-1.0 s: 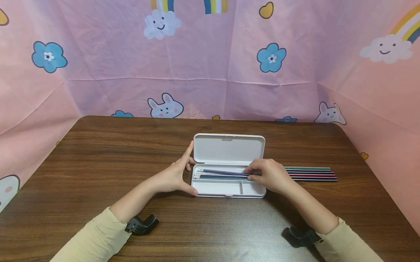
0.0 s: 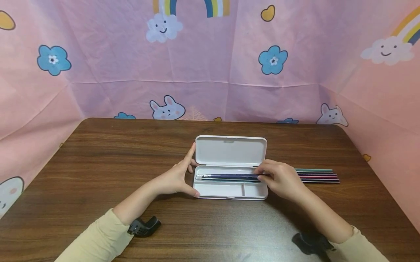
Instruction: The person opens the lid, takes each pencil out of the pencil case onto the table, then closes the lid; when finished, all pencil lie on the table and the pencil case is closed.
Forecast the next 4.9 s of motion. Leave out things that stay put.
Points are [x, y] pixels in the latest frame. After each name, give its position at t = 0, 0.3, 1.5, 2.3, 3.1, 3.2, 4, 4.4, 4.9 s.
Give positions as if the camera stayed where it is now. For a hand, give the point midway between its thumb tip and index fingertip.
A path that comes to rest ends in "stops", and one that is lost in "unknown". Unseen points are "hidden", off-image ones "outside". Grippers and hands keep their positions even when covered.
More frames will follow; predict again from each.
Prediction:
dark blue pencil: [235, 175] [246, 177] [300, 185] [306, 184] [307, 185] [307, 185] [320, 185] stops
right hand: [250, 176] [260, 178] [308, 185] [316, 184] [317, 184] [317, 184] [286, 179] [265, 177] [251, 176]

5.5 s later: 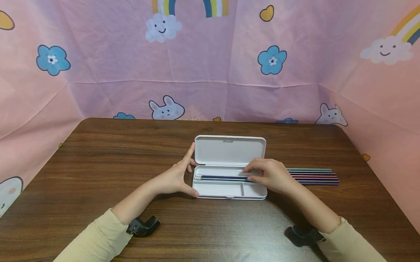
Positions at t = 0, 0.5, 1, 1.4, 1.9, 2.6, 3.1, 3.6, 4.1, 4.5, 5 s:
dark blue pencil with lettering: [228, 177] [228, 177] [228, 177] [228, 178] [230, 177] [244, 175] [263, 179] [284, 185] [301, 189] [306, 187] [308, 186]
right hand: [239, 176] [236, 178] [236, 179] [237, 178] [240, 176] [255, 175] [275, 180] [296, 187] [311, 190] [316, 190] [317, 188]

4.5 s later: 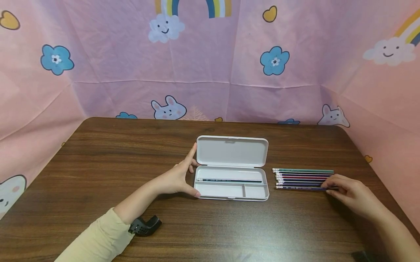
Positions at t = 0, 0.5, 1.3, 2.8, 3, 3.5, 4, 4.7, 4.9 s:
dark blue pencil with lettering: [308, 188] [311, 187] [326, 189] stops
right hand: [318, 191] [319, 189] [310, 187] [251, 178] [247, 179] [245, 180] [245, 180] [250, 177] [253, 177]

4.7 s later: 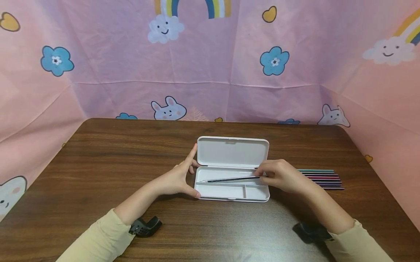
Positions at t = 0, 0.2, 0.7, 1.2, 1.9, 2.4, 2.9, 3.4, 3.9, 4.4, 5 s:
dark green striped pencil: [234, 179] [237, 178] [248, 179] [262, 180] [280, 188] [295, 189] [304, 190] [308, 192] [310, 192] [310, 191] [331, 193]
right hand: [250, 177] [253, 177] [266, 178] [281, 182] [305, 193] [316, 195] [328, 196] [330, 196] [328, 195] [326, 193] [302, 187]

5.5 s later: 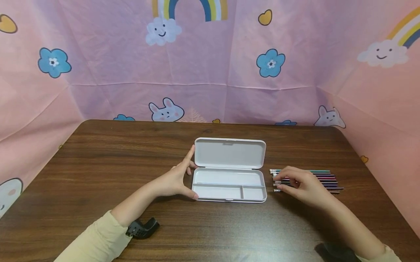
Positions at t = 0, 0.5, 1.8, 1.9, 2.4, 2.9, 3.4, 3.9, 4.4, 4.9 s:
light blue pencil: [228, 185] [228, 185] [227, 187] [227, 187] [228, 187] [230, 185] [234, 182] [248, 183] [272, 186] [292, 192]
right hand: [269, 184] [250, 183] [245, 187] [244, 188] [245, 189] [247, 185] [253, 181] [268, 182] [289, 186] [308, 191]

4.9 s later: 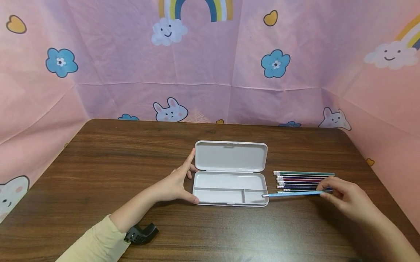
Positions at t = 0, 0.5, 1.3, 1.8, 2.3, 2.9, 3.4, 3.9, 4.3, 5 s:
light blue pencil: [297, 194] [311, 197] [316, 198] [316, 198] [308, 199] stops
right hand: [313, 193] [326, 197] [332, 197] [332, 197] [324, 193] [304, 182] [283, 169] [268, 158] [261, 154] [259, 155]

